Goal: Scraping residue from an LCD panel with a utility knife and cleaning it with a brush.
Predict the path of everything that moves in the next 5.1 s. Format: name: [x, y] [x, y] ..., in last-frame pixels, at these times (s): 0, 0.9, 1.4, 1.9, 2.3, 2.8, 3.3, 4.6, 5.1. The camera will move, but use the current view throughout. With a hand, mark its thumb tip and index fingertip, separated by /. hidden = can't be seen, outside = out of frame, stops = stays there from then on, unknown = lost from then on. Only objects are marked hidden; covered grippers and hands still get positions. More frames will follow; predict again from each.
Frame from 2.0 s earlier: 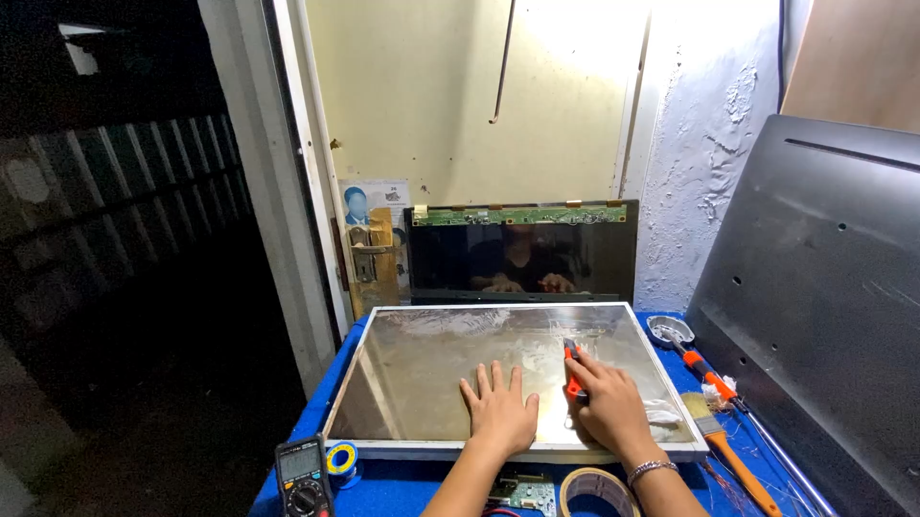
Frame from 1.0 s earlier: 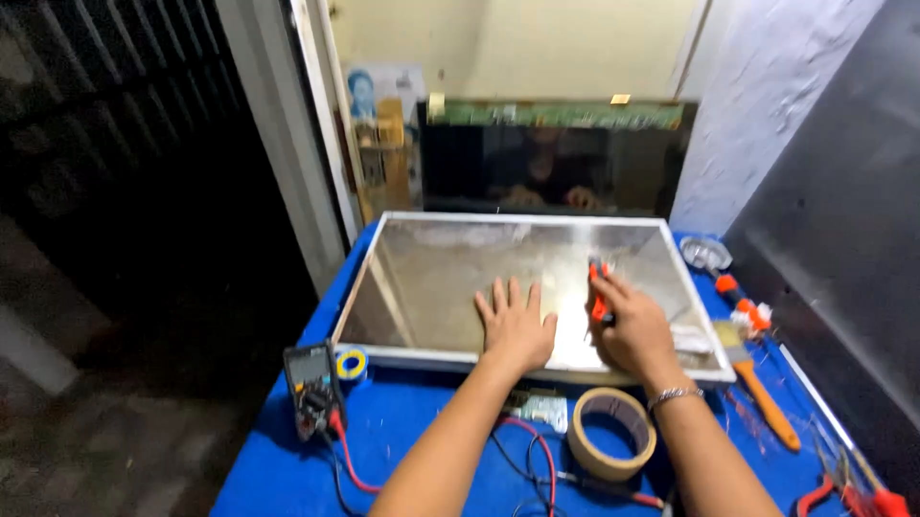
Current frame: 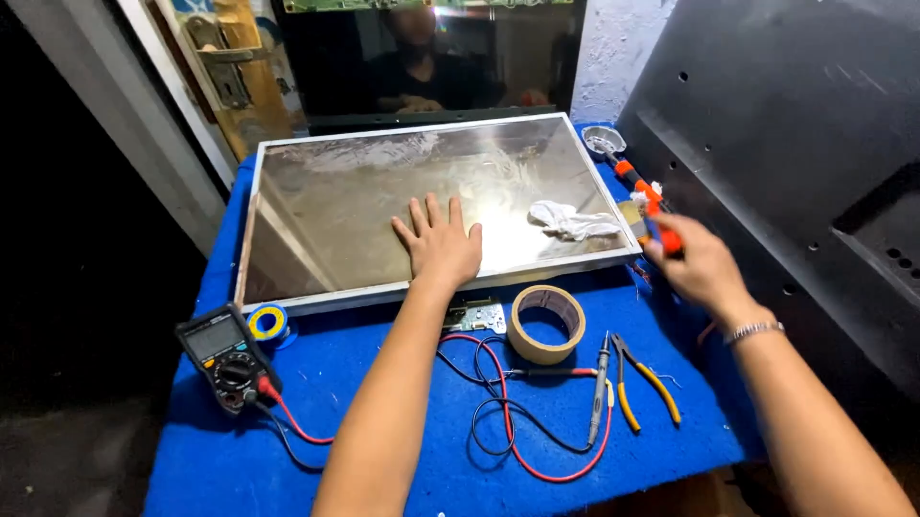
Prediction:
orange utility knife: [660, 230] [649, 252] stops
crumpled white cloth: [572, 221] [560, 217] [558, 227] [523, 173] [434, 100] [387, 106] [419, 118] [588, 107] [631, 152]
left hand: [480, 227]/[455, 202] [490, 255]/[468, 228] [487, 285]/[479, 229] [464, 263]/[472, 243] [473, 253]/[477, 243] [462, 236]/[472, 234] [465, 250]/[468, 238] [465, 255]/[463, 245] [475, 276]/[479, 247]
right hand: [645, 248]/[651, 217] [562, 229]/[574, 229] [566, 232]/[562, 236] [541, 173]/[530, 167] [451, 104]/[447, 101] [404, 109]/[401, 109] [433, 119]/[436, 118] [598, 106]/[605, 105] [644, 159]/[639, 141]

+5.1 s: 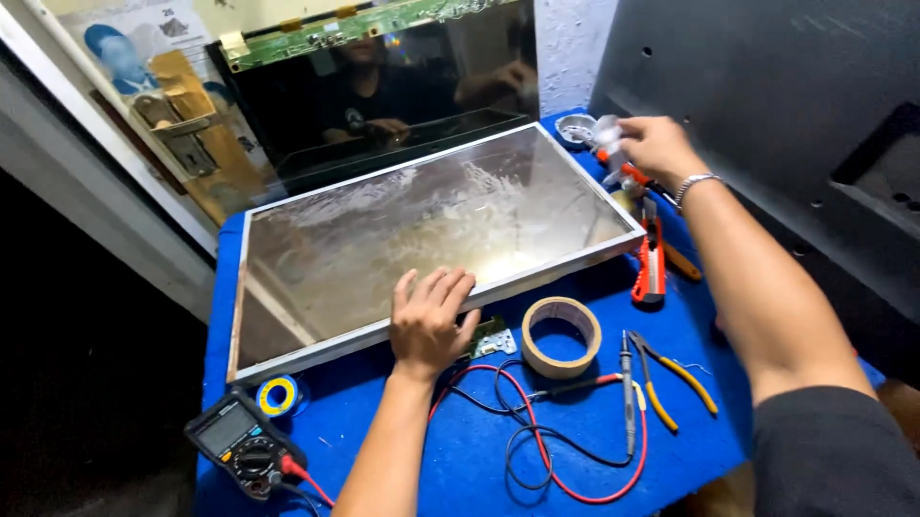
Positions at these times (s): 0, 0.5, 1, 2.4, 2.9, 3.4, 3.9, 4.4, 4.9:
orange utility knife: [650, 258] [650, 265] [674, 244] [551, 239] [580, 275] [567, 265] [534, 259] [502, 238] [494, 239]
crumpled white cloth: [609, 139] [604, 185] stops
left hand: [476, 307]/[473, 278] [492, 312]/[478, 275] [494, 307]/[477, 274] [499, 303]/[476, 282] [496, 310]/[474, 275] [442, 367]/[419, 326] [409, 427]/[373, 394] [411, 422]/[376, 388] [430, 450]/[394, 412]
right hand: [624, 142]/[615, 123] [639, 257]/[654, 234] [681, 260]/[690, 236] [553, 243]/[554, 219] [556, 261]/[580, 218] [551, 238]/[568, 230] [525, 238]/[540, 233] [493, 234]/[491, 214] [480, 238]/[496, 224]

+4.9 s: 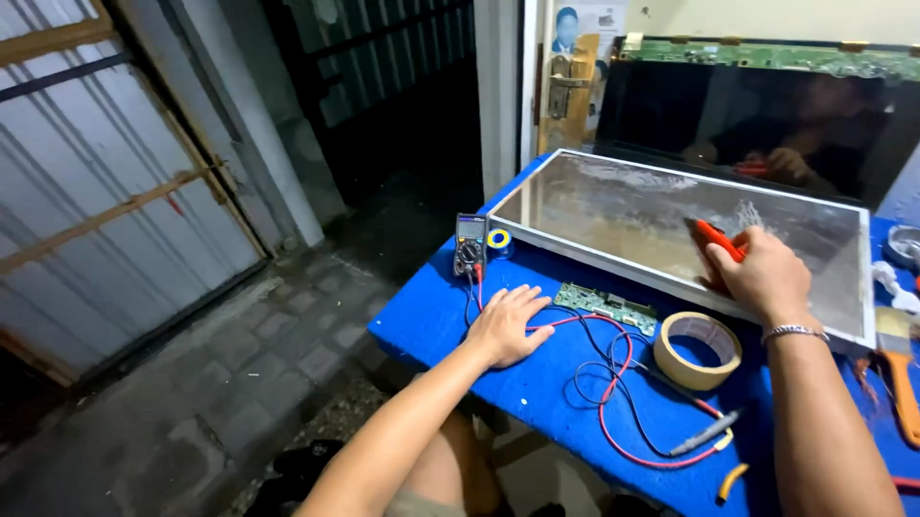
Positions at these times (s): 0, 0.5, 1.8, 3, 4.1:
orange utility knife: [716, 240] [726, 243] [736, 240] [690, 238] [692, 245]
left hand: [552, 329]/[550, 299] [554, 328]/[550, 297] [644, 266]/[638, 244] stops
right hand: [709, 246]/[736, 251] [727, 258]/[745, 235] [740, 254]/[751, 239] [668, 265]/[682, 237] [676, 260]/[679, 234]

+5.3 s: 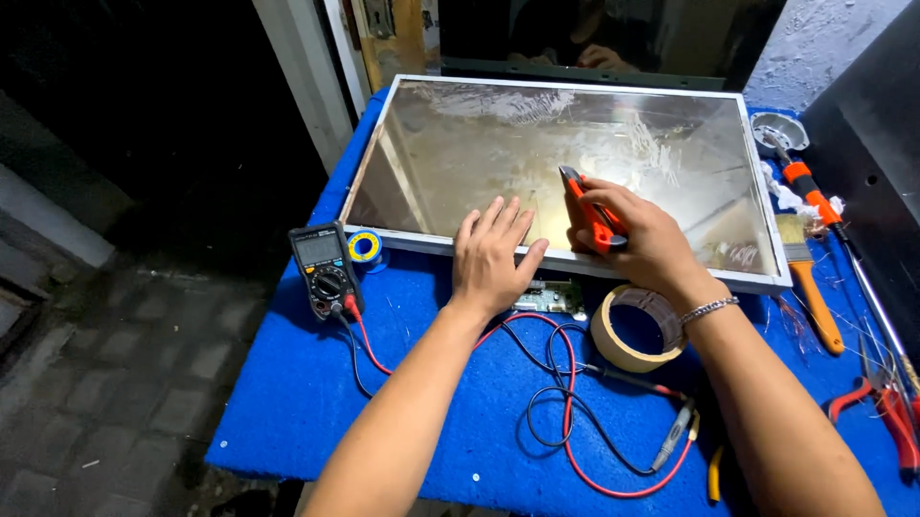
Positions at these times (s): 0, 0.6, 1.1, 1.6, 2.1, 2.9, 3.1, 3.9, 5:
right hand: [574, 241]/[580, 201] [578, 239]/[584, 209] [584, 242]/[582, 208] [581, 241]/[583, 207] [583, 237]/[583, 204] [582, 237]/[583, 201] [586, 232]/[587, 205] stops

